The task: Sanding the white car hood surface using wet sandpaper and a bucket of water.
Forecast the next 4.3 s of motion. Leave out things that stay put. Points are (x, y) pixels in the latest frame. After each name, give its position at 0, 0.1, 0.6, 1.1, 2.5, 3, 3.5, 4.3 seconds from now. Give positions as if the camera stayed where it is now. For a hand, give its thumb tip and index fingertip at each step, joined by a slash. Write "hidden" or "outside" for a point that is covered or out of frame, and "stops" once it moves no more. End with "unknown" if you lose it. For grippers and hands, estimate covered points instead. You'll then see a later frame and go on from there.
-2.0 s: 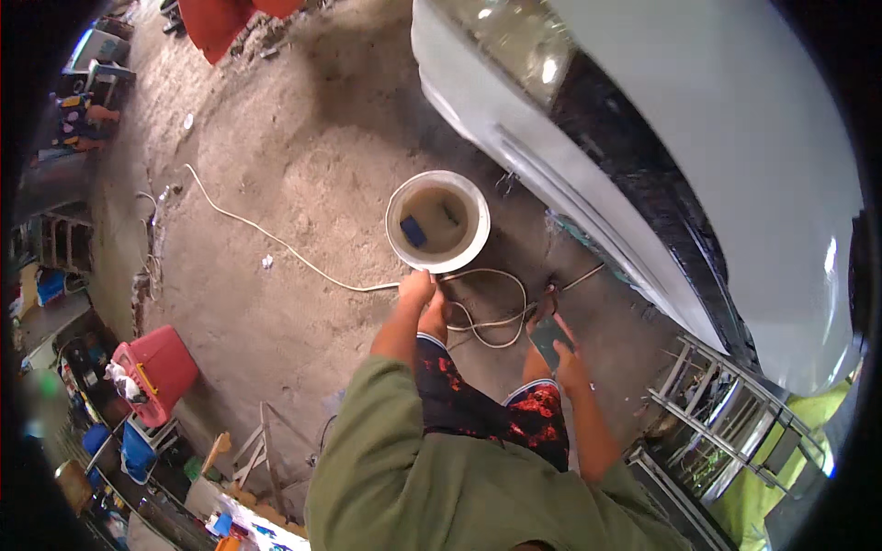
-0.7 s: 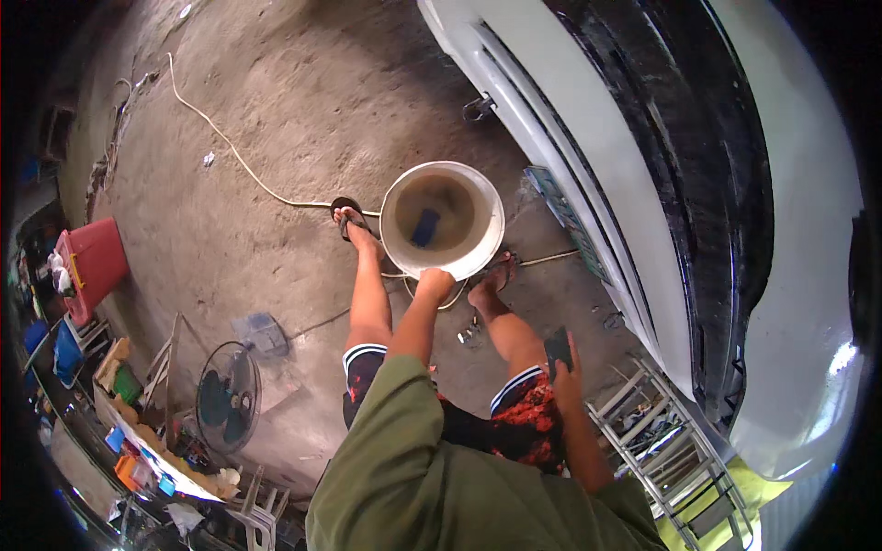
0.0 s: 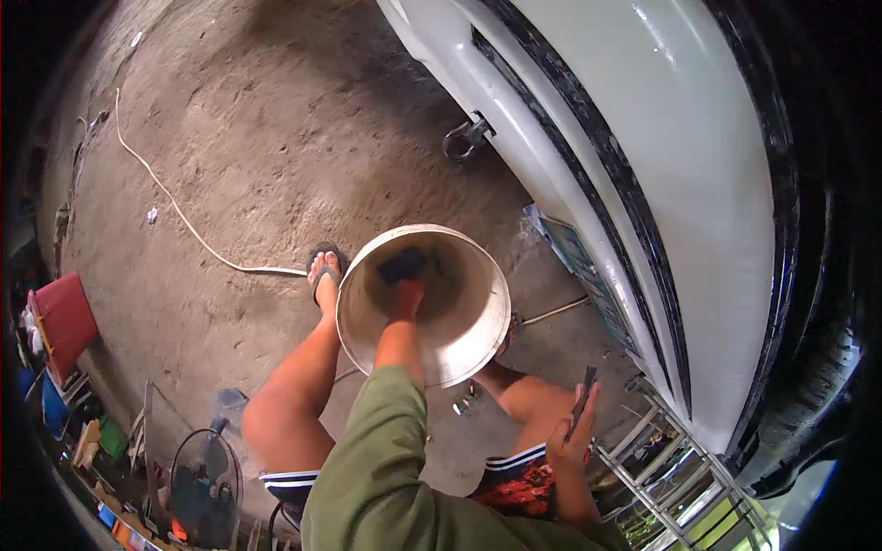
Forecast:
black sandpaper block: (583, 399) (563, 396) (753, 519) hidden hidden hidden hidden hidden
left hand: (422, 279)/(423, 283) (418, 285)/(420, 288) (422, 213)/(467, 231) unknown
right hand: (568, 416)/(593, 385) (565, 411)/(592, 378) (708, 540)/(754, 531) unknown

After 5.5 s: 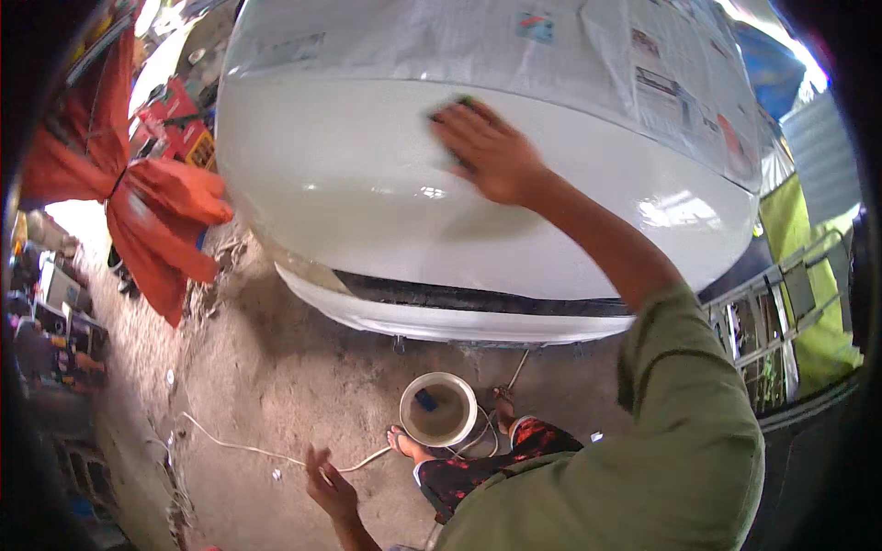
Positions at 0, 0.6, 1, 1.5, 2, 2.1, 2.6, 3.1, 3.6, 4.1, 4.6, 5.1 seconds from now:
black sandpaper block: (456, 118) (557, 143) (597, 148) (519, 117) (438, 90) (476, 113) (532, 155) (493, 419) (463, 427) (415, 422) (456, 406) (618, 165)
left hand: (322, 467)/(306, 451) (360, 464)/(345, 447) (371, 478)/(358, 461) (403, 448)/(392, 429) (381, 474)/(369, 458) (378, 485)/(366, 469) (368, 481)/(360, 465) (480, 412)/(480, 392) (466, 416)/(475, 411) (413, 419)/(419, 417) (456, 398)/(464, 395) (600, 195)/(630, 172)
right hand: (466, 167)/(453, 125) (521, 175)/(532, 129) (563, 174)/(570, 131) (501, 155)/(512, 114) (428, 140)/(422, 98) (472, 156)/(463, 114) (528, 192)/(522, 153) (511, 412)/(512, 411) (490, 429)/(489, 434) (471, 469)/(471, 468) (463, 475)/(461, 476) (496, 499)/(491, 499)

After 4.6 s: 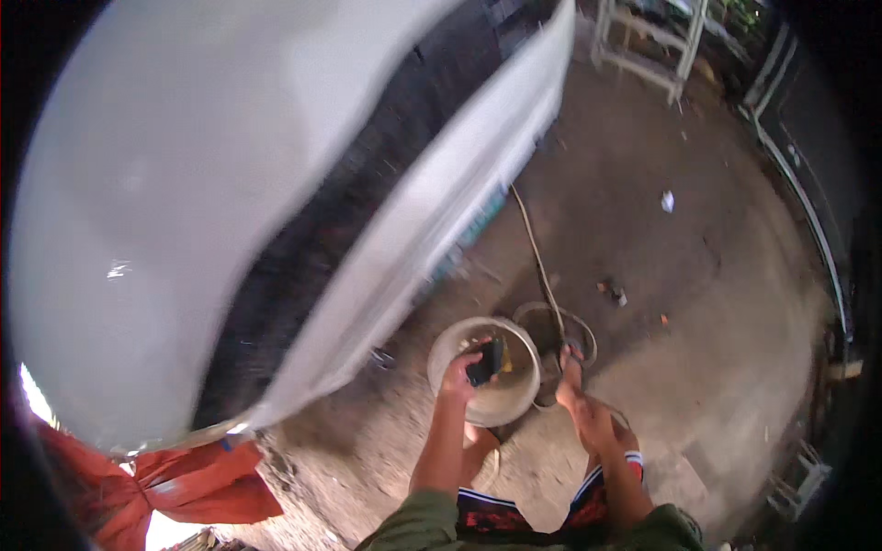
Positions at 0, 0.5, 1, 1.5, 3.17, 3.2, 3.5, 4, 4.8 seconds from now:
right hand: (577, 405)/(577, 403) (628, 435)/(624, 433) (725, 269)/(714, 272) (744, 213)/(732, 223) (766, 123)/(750, 129) (785, 152)/(770, 158) (769, 120)/(753, 126) (767, 150)/(747, 153) (735, 96)/(706, 106)

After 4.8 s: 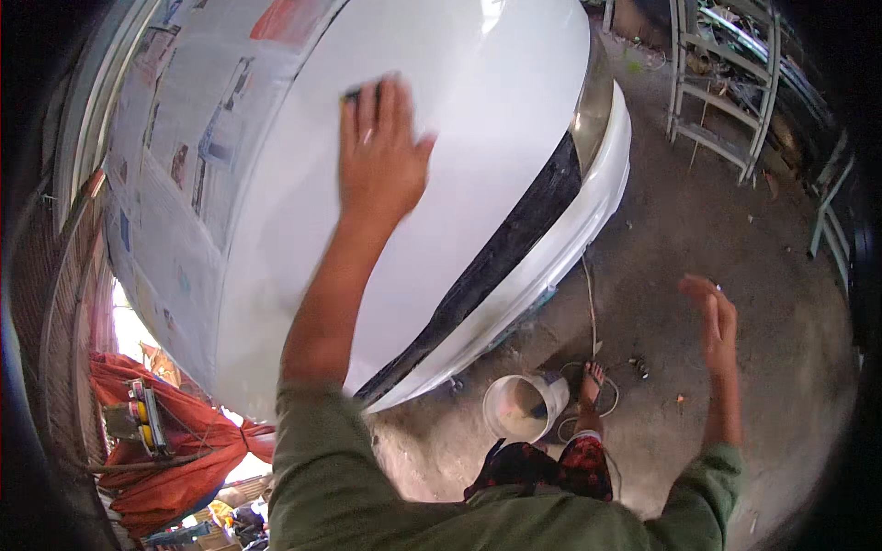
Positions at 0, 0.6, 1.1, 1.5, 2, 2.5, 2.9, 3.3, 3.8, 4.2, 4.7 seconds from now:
black sandpaper block: (369, 101) (343, 183) (357, 212) (349, 189) (329, 230) (299, 238) (305, 183) (290, 214) (269, 268) (253, 278) (248, 288)
left hand: (409, 167)/(385, 114) (385, 229)/(358, 181) (377, 249)/(356, 205) (378, 234)/(364, 188) (365, 247)/(344, 206) (344, 254)/(312, 216) (345, 217)/(318, 171) (336, 240)/(299, 205) (313, 269)/(282, 238) (300, 283)/(270, 254) (290, 276)/(251, 254)
right hand: (714, 310)/(695, 301) (703, 382)/(696, 385) (690, 419)/(681, 423) (700, 418)/(689, 422) (716, 419)/(705, 426) (731, 420)/(720, 428) (716, 399)/(705, 405) (729, 376)/(718, 382) (760, 365)/(747, 369) (744, 379)/(731, 386) (742, 407)/(728, 411)

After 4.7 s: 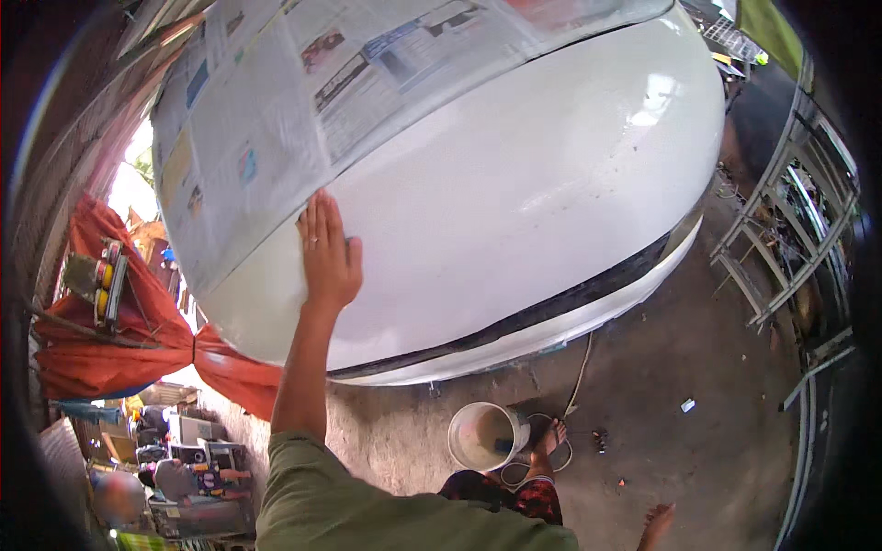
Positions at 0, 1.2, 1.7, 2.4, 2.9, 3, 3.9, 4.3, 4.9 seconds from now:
black sandpaper block: (318, 214) (307, 221) (278, 278) (330, 212) (360, 195) (328, 260) (386, 234) (432, 186) (403, 227)
left hand: (369, 223)/(345, 180) (336, 250)/(327, 211) (322, 288)/(312, 254) (374, 247)/(360, 207) (406, 237)/(400, 194) (363, 284)/(362, 248) (422, 265)/(427, 227) (462, 227)/(469, 185) (433, 260)/(435, 219)
right hand: (673, 499)/(659, 499) (658, 411)/(645, 407) (678, 412)/(664, 407) (590, 436)/(596, 416) (515, 441)/(525, 414) (542, 489)/(544, 466) (588, 507)/(599, 473) (602, 513)/(612, 484) (612, 521)/(613, 503)

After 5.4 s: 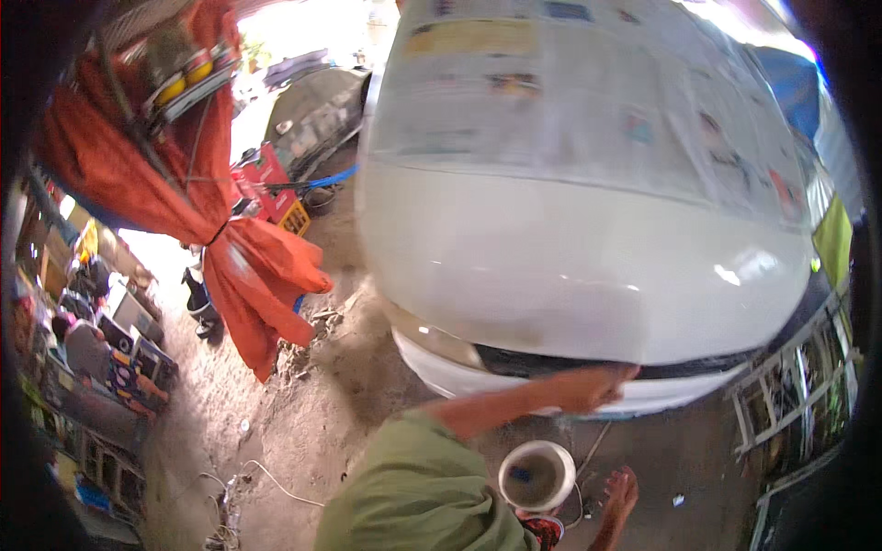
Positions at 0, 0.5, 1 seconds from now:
black sandpaper block: (563, 362) (388, 426) (372, 425)
left hand: (623, 398)/(634, 365) (375, 403)/(398, 412) (363, 410)/(376, 407)
right hand: (624, 473)/(625, 468) (408, 418)/(415, 414) (387, 433)/(398, 427)

